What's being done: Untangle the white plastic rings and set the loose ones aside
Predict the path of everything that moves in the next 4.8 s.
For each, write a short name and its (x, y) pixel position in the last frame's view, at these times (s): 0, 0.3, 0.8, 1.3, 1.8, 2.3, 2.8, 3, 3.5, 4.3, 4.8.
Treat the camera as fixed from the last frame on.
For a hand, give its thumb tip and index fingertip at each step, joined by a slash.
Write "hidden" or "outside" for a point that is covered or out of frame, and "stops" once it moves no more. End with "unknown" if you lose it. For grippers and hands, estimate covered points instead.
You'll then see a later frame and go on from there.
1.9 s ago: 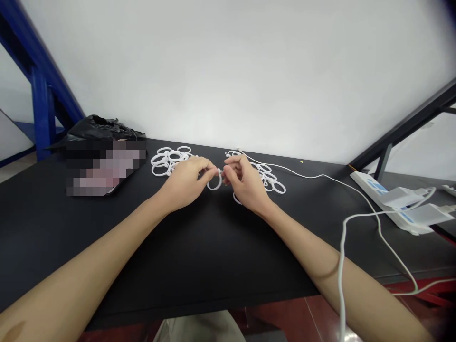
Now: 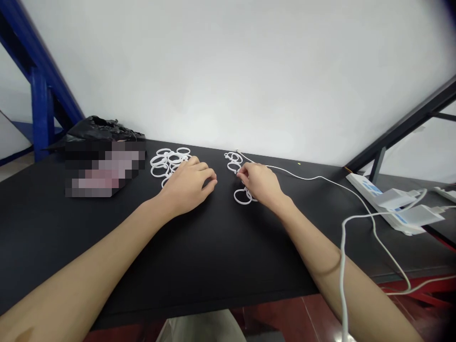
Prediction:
white plastic ring: (240, 172) (221, 173) (227, 175) hidden hidden hidden hidden hidden hidden hidden hidden
white plastic ring: hidden hidden hidden hidden (228, 186) (223, 173) (199, 183) hidden hidden hidden hidden
white plastic ring: (243, 196) (243, 196) (243, 196) (243, 196) (243, 196) (243, 196) (243, 196) (216, 198) (207, 203) (220, 167) (229, 178)
left hand: (217, 181)/(215, 183) (219, 177)/(223, 170) (225, 176)/(222, 183) (204, 169)/(200, 166) (226, 200)/(224, 195) (222, 179)/(220, 189) (196, 163)/(190, 162) (219, 184)/(220, 181) (198, 174)/(212, 177) (223, 170)/(217, 180) (227, 182)/(221, 190)
right hand: (240, 173)/(240, 176) (224, 171)/(226, 172) (227, 166)/(229, 173) (229, 190)/(241, 191) (229, 184)/(230, 186) (228, 166)/(225, 168) (226, 187)/(238, 188) (227, 186)/(234, 191) (210, 199)/(216, 191) (225, 168)/(226, 173) (223, 168)/(226, 175)

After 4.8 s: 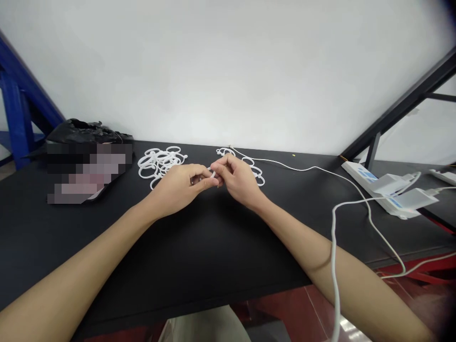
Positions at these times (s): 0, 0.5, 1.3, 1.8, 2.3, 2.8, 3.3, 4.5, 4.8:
white plastic ring: hidden hidden (227, 160) (207, 178) (192, 170) hidden hidden hidden hidden
left hand: (217, 179)/(212, 187) (186, 168)/(182, 167) (207, 175)/(207, 171) (216, 186)/(211, 181) (196, 168)/(194, 153) (205, 181)/(209, 165) (215, 181)/(211, 173) (215, 186)/(217, 171) (216, 184)/(216, 170)
right hand: (212, 164)/(216, 171) (232, 166)/(243, 160) (227, 158)/(221, 151) (208, 168)/(209, 171) (223, 168)/(228, 161) (214, 172)/(207, 174) (210, 167)/(211, 175) (214, 172)/(215, 173) (213, 168)/(213, 170)

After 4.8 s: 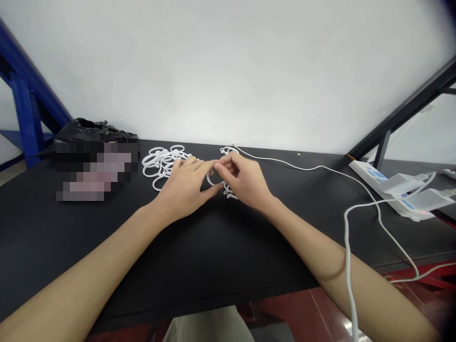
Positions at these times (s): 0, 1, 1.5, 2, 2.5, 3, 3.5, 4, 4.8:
white plastic ring: (214, 178) (214, 178) (192, 164) hidden hidden hidden hidden hidden hidden
white plastic ring: hidden hidden hidden (224, 180) (212, 172) (201, 173) (215, 166) (228, 167) (209, 179)
white plastic ring: hidden hidden hidden hidden (203, 177) (194, 152) (202, 162) (194, 168) hidden
left hand: (220, 184)/(220, 169) (222, 178)/(215, 175) (197, 164)/(192, 155) (223, 185)/(222, 170) (218, 176)/(216, 167) (204, 150)/(208, 156) (213, 162)/(210, 161) (199, 165)/(208, 143) (208, 169)/(213, 163)
right hand: (217, 167)/(217, 170) (219, 163)/(216, 171) (212, 185)/(216, 175) (214, 169)/(222, 175) (215, 163)/(217, 164) (206, 177)/(213, 168) (217, 167)/(222, 169) (220, 164)/(220, 169) (211, 169)/(211, 173)

